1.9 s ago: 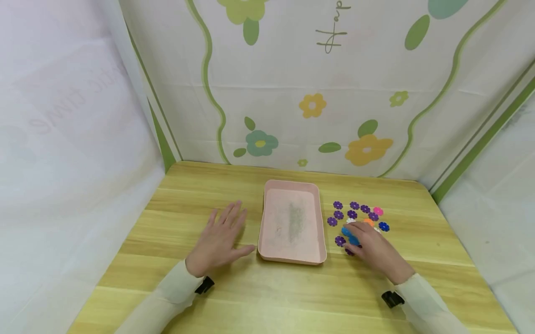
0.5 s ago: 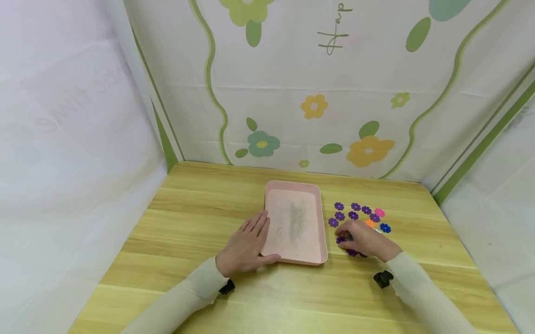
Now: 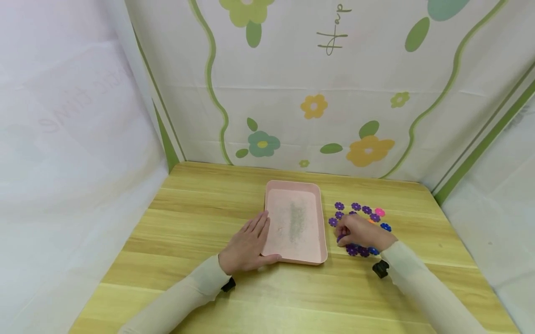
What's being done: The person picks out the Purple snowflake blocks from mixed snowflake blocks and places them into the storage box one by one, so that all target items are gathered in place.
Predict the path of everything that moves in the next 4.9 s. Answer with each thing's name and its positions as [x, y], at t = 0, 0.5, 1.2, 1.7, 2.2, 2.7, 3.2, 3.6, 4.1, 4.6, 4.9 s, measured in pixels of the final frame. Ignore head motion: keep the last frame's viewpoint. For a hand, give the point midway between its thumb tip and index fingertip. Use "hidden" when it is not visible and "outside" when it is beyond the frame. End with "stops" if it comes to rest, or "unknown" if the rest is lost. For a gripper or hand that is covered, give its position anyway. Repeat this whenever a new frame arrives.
purple snowflake block: [341, 238] [343, 231] [309, 205] [281, 195] [275, 193] stops
right hand: [339, 244] [340, 232] [308, 203] [281, 193] [275, 191] [275, 191] [292, 191] [325, 202] [361, 243] [362, 255] [362, 257]

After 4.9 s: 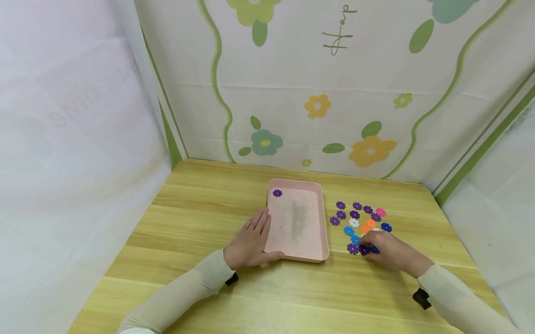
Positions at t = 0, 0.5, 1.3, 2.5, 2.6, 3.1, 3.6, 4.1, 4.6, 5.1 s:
purple snowflake block: [364, 250] [364, 250] [347, 232] [283, 206] [280, 205] stops
right hand: [363, 255] [364, 254] [350, 232] [285, 204] [283, 202] [282, 201] [280, 203] [294, 202] [320, 209] [334, 219]

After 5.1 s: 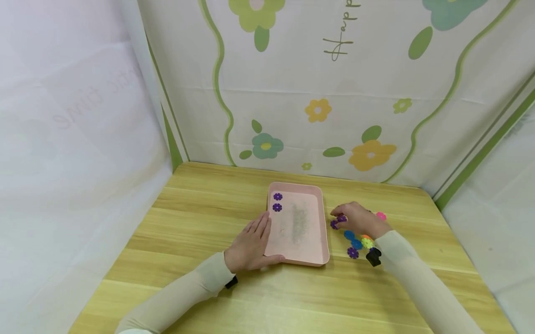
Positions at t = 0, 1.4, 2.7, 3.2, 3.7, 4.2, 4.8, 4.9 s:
purple snowflake block: [335, 225] [335, 218] [279, 217] stops
right hand: [335, 222] [339, 217] [280, 214] [280, 217] [285, 215] [310, 223] [340, 241] [343, 245]

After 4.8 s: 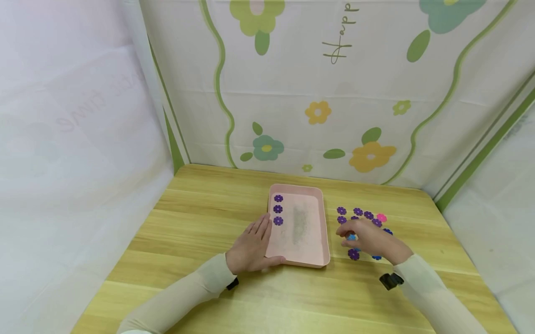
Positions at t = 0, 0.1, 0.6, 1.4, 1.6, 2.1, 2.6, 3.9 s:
purple snowflake block: [354, 254] [354, 254] [352, 252] [347, 252] [345, 244] [323, 231] [287, 230] [277, 235]
right hand: [340, 242] [343, 245] [349, 256] [350, 250] [349, 243] [328, 231] [292, 228] [285, 225]

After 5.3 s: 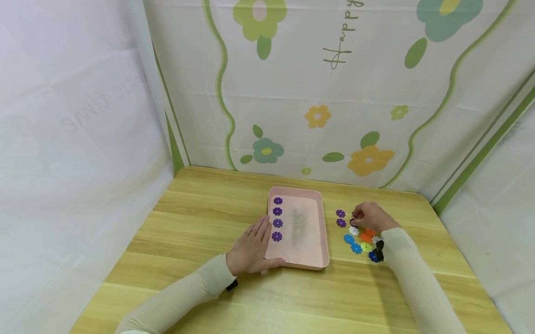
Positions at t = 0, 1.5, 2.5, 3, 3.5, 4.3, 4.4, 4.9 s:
purple snowflake block: [354, 223] [349, 224] [288, 242] [278, 250] stops
right hand: [354, 223] [353, 223] [291, 241] [281, 248] [281, 249] [315, 229] [323, 226] [361, 222]

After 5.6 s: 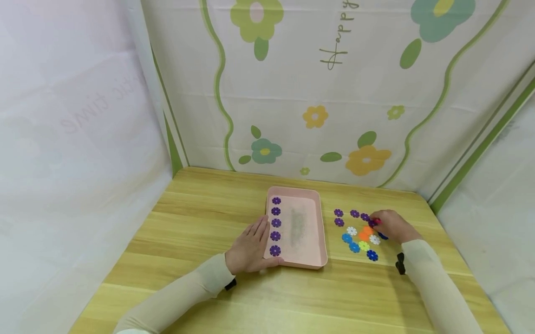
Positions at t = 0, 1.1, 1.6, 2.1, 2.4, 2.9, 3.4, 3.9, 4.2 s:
purple snowflake block: [373, 223] [369, 220] [337, 204] [309, 199] [303, 198] [301, 200] stops
right hand: [375, 226] [371, 218] [340, 203] [311, 197] [305, 197] [301, 199] [304, 198] [327, 201] [339, 206]

